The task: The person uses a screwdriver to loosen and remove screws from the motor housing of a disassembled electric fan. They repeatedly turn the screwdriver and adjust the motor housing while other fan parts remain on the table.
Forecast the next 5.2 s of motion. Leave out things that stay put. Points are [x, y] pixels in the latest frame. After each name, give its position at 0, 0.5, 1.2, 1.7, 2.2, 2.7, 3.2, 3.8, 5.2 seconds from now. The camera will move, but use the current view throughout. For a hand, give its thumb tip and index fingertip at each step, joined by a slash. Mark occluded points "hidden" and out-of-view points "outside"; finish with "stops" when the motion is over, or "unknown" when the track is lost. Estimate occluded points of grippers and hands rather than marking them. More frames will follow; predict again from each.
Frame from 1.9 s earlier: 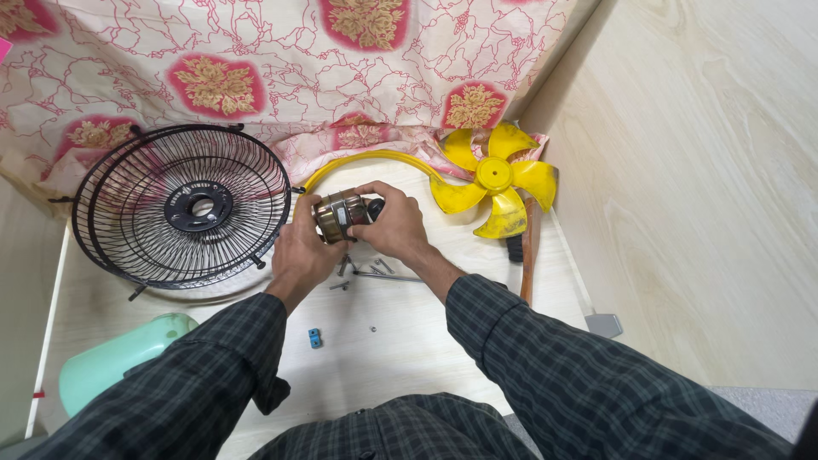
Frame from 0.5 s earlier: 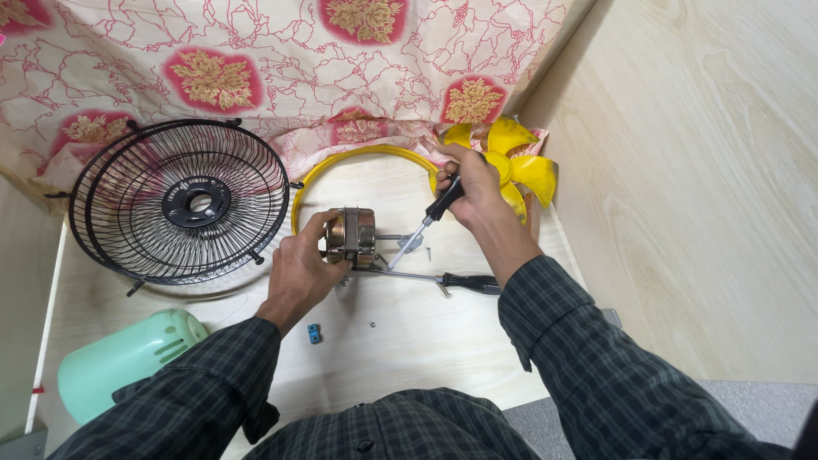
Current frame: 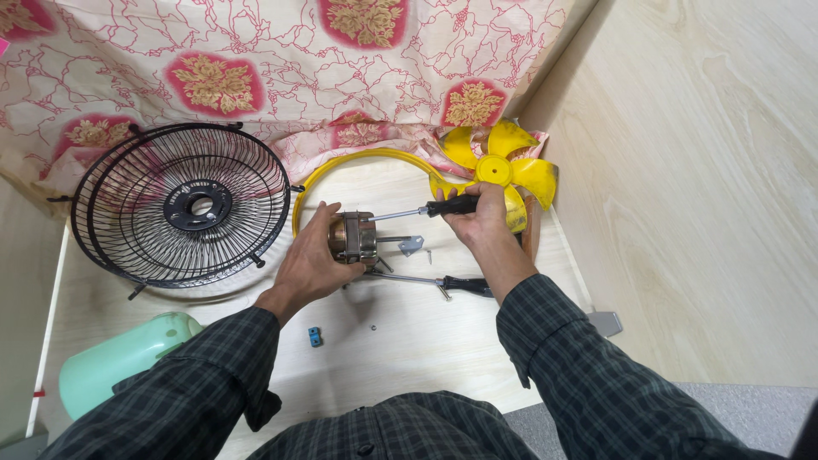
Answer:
metal fan motor: [353, 238] [352, 236] [354, 234] [358, 234] [355, 233] [359, 238] [357, 236] [358, 237] [338, 226]
left hand: [371, 271]/[334, 201] [369, 269]/[341, 204] [372, 258]/[340, 205] [373, 259]/[352, 212] [369, 257]/[345, 211] [371, 264]/[364, 218] [370, 259]/[349, 211] [368, 261]/[349, 212] [360, 255]/[328, 205]
right hand: [470, 188]/[466, 188] [461, 198]/[457, 198] [483, 189]/[462, 196] [474, 200]/[437, 208] [474, 197]/[443, 211] [473, 198]/[442, 209] [469, 202]/[447, 213] [461, 205]/[444, 213] [467, 206]/[451, 213]

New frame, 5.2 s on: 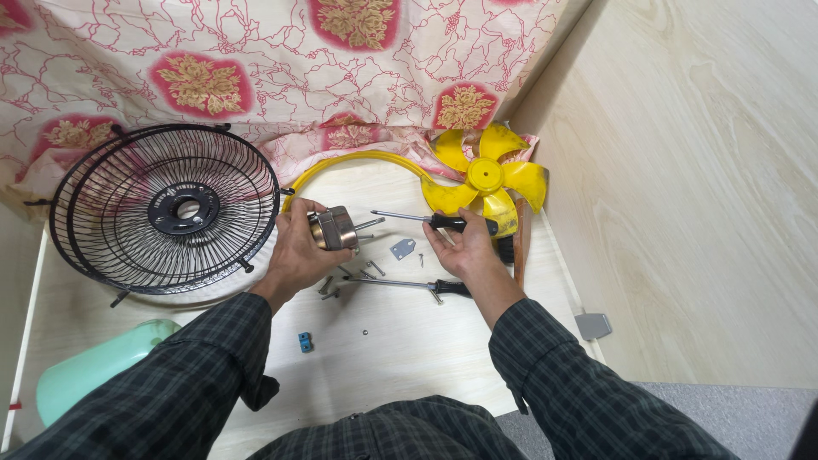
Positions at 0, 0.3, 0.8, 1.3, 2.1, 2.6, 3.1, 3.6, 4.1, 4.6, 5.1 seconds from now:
metal fan motor: [332, 229] [338, 240] [332, 239] [339, 253] stops
black-handled Phillips screwdriver: [433, 221] [425, 218] [418, 225] [415, 228] [419, 243] stops
left hand: [354, 257]/[322, 207] [353, 272]/[324, 223] [348, 268]/[319, 223] [343, 288]/[331, 245] [336, 282]/[332, 257] [328, 281]/[326, 262] [326, 279]/[329, 267] stops
right hand: [461, 209]/[446, 216] [451, 202]/[437, 208] [444, 205]/[437, 211] [439, 210]/[435, 215] [445, 222]/[441, 231] [449, 224]/[443, 232] [441, 225]/[438, 232] [445, 226]/[438, 234] [445, 223]/[442, 231] [448, 224]/[445, 231] [428, 225]/[433, 232]

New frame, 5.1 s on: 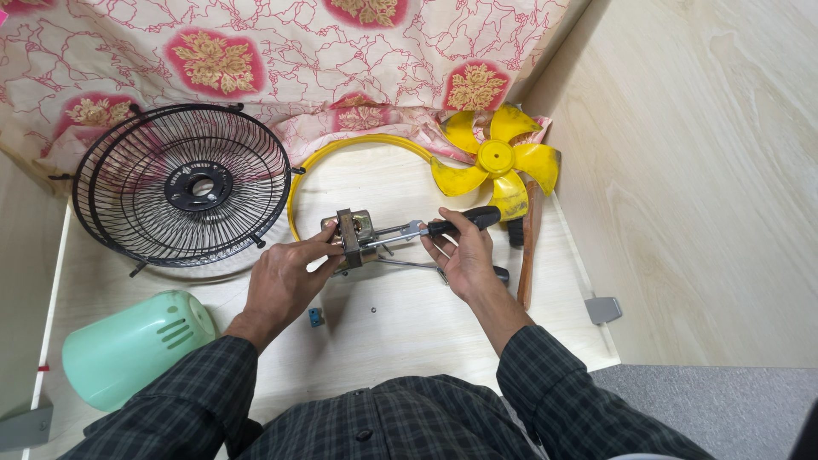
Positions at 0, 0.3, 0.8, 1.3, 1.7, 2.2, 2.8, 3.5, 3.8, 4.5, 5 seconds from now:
black-handled Phillips screwdriver: [431, 229] [432, 231] [432, 231] [432, 238] [434, 231] [434, 232] [433, 227] [434, 231] [433, 237] [432, 232] [460, 221]
right hand: [440, 210]/[445, 217] [440, 222]/[456, 214] [450, 209]/[447, 220] [444, 237]/[463, 220] [457, 218]/[451, 212] [453, 221]/[444, 211] [450, 214]/[440, 204] [454, 219]/[446, 210] [450, 225]/[445, 219] [445, 226]/[459, 209] [479, 186]/[484, 181]

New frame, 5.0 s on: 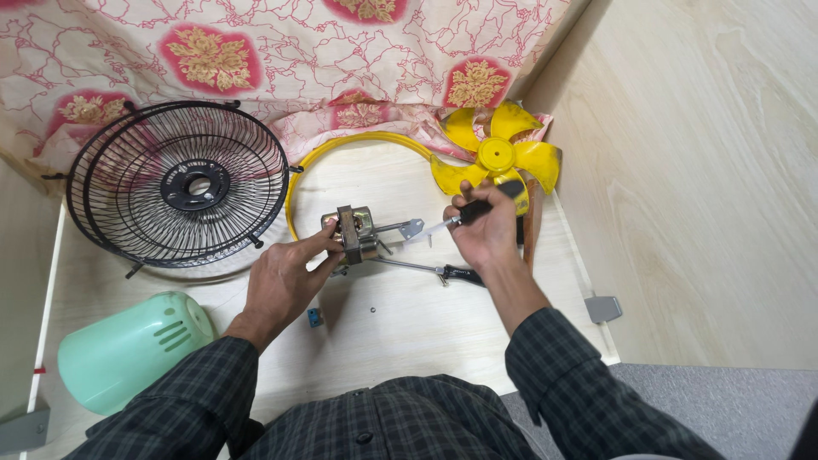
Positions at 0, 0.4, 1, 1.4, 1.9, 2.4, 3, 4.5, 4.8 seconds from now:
black-handled Phillips screwdriver: [458, 218] [387, 224] [393, 228] [390, 221] [382, 218] [384, 217] [380, 215] stops
right hand: [476, 184]/[481, 178] [356, 248]/[373, 236] [354, 242]/[377, 237] [354, 242]/[378, 235] [353, 239]/[375, 230] [353, 239]/[369, 226] [351, 242]/[370, 230] [350, 242]/[364, 230] [348, 243]/[363, 230]

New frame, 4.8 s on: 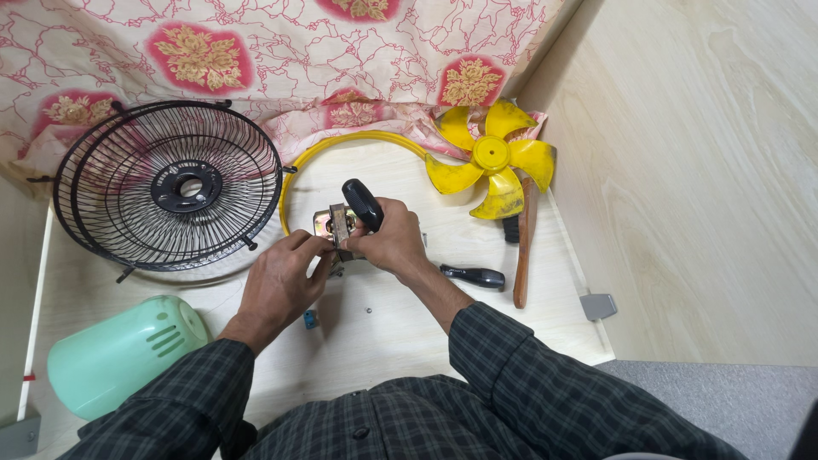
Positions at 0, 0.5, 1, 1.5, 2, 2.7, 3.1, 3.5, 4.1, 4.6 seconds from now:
black-handled Phillips screwdriver: [372, 217] [372, 217] [371, 217] [372, 216] [398, 216] [443, 222] [438, 224] [437, 224] [439, 222] [426, 225]
right hand: [344, 245]/[359, 232] [345, 244]/[359, 231] [345, 244]/[358, 231] [345, 244]/[360, 232] [357, 221]/[379, 223] [472, 184]/[462, 202] [456, 193]/[454, 207] [460, 193]/[459, 208] [469, 191]/[465, 207] [454, 192]/[448, 209]

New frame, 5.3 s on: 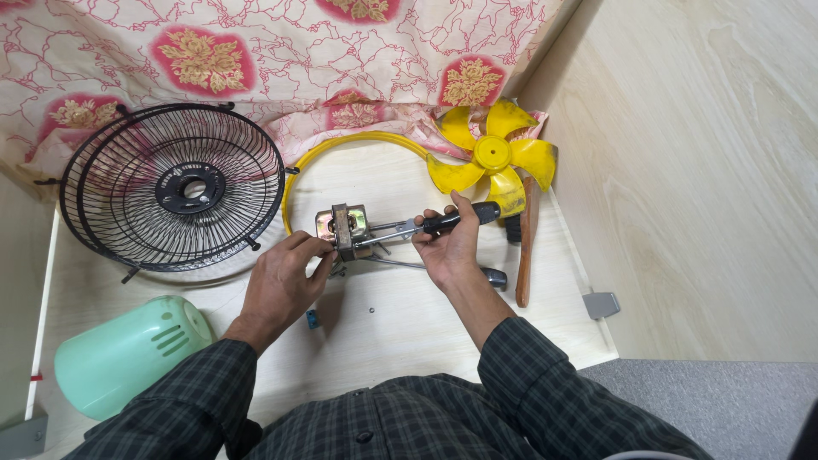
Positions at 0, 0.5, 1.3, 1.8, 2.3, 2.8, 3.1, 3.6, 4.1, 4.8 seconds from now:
black-handled Phillips screwdriver: [426, 226] [426, 230] [424, 228] [425, 227] [424, 221] [426, 226] [424, 224] [421, 211] [423, 215] [385, 221]
right hand: [456, 193]/[449, 212] [454, 202]/[448, 219] [433, 204]/[432, 213] [433, 205]/[444, 206] [436, 205]/[447, 199] [430, 201]/[447, 199] [455, 190]/[440, 204] [445, 186]/[443, 190] [437, 199]/[451, 187] [357, 240]/[374, 239]

